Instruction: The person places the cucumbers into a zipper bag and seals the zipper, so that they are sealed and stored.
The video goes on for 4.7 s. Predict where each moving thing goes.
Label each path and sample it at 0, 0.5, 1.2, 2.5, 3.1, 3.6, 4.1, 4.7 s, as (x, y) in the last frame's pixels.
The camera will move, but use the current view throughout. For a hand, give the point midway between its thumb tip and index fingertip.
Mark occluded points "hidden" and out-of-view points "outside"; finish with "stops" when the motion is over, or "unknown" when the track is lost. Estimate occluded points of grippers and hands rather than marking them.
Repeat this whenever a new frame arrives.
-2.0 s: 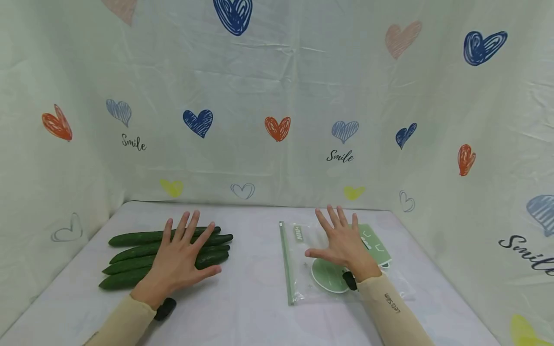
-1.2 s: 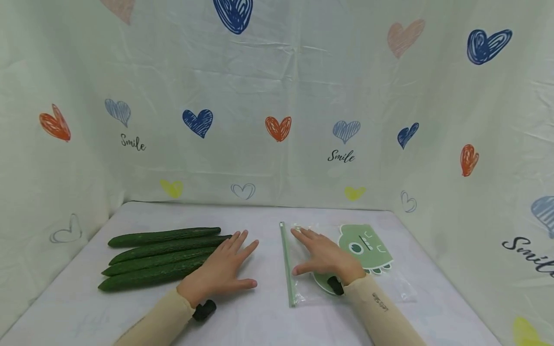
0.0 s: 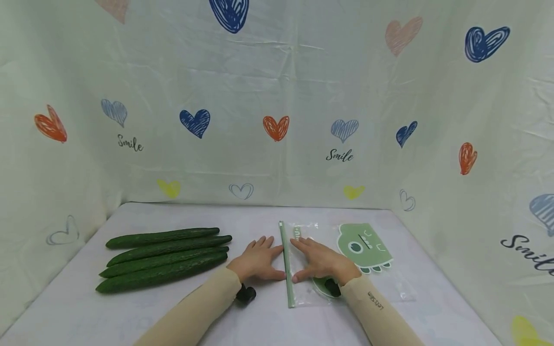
right hand: (289, 262) (302, 262) (300, 266) (293, 254) (299, 256) (296, 252) stops

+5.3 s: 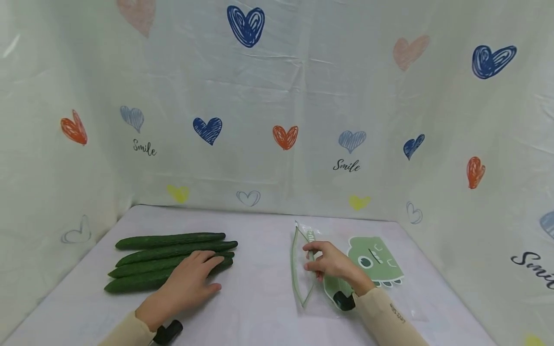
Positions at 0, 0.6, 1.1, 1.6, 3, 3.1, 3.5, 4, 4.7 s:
thick dark green cucumber: (170, 277) (170, 278) (170, 279) (178, 279) (225, 277) (225, 277) (228, 278) (255, 280) (292, 287)
left hand: (217, 276) (199, 276) (196, 277) (203, 279) (219, 284) (217, 283) (220, 284) (249, 286) (286, 293)

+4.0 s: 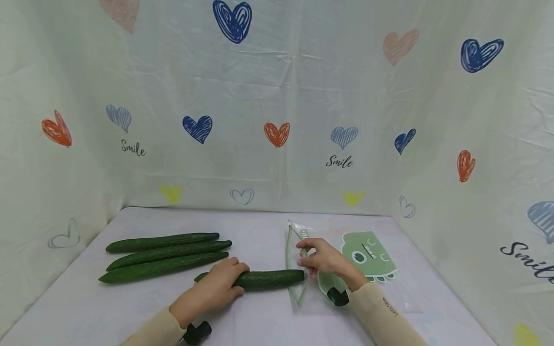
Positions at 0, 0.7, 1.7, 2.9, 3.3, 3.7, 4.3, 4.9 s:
thick dark green cucumber: (249, 280) (287, 285) (287, 287) (309, 286) (310, 287) (312, 287) (318, 286) (331, 283)
left hand: (244, 285) (281, 291) (266, 289) (291, 289) (277, 291) (280, 291) (282, 289) (297, 286)

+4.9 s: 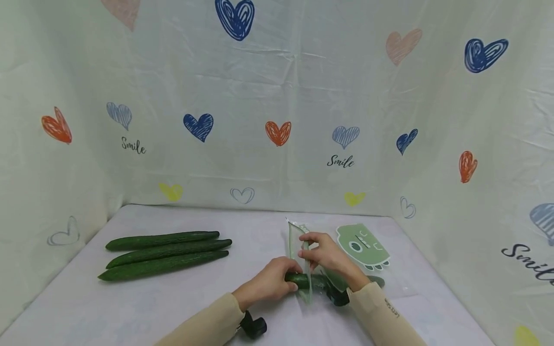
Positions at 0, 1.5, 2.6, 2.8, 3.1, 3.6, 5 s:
tapered dark green cucumber: (163, 264) (163, 264) (163, 265) (165, 265) (183, 266) (242, 269) (274, 276)
left hand: (297, 286) (206, 264) (170, 269) (171, 268) (190, 269) (244, 274) (242, 280)

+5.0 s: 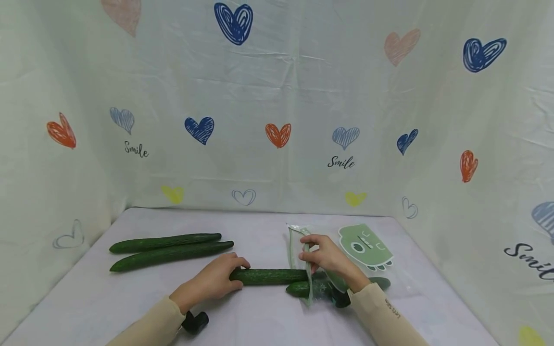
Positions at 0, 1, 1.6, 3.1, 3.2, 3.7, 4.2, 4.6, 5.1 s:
tapered dark green cucumber: (275, 277) (308, 276) (314, 276) (338, 275) (339, 275) (338, 274) (342, 272) stops
left hand: (244, 281) (279, 279) (279, 281) (291, 278) (290, 277) (288, 276) (290, 274) stops
right hand: (297, 251) (297, 251) (297, 251) (298, 251) (298, 250) (299, 249) (303, 249) (311, 252) (312, 253)

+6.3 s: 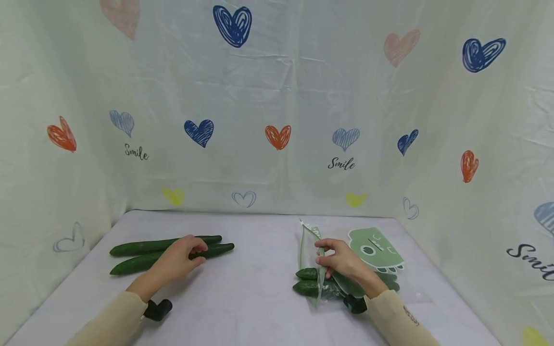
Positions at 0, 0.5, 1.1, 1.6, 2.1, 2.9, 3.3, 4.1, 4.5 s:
long dark green cucumber: (171, 257) (171, 257) (171, 257) (174, 258) (214, 259) (267, 259) (288, 261) (294, 262) (293, 262)
left hand: (201, 259) (175, 259) (170, 262) (173, 263) (212, 263) (261, 262) (281, 265) (271, 266) (263, 267)

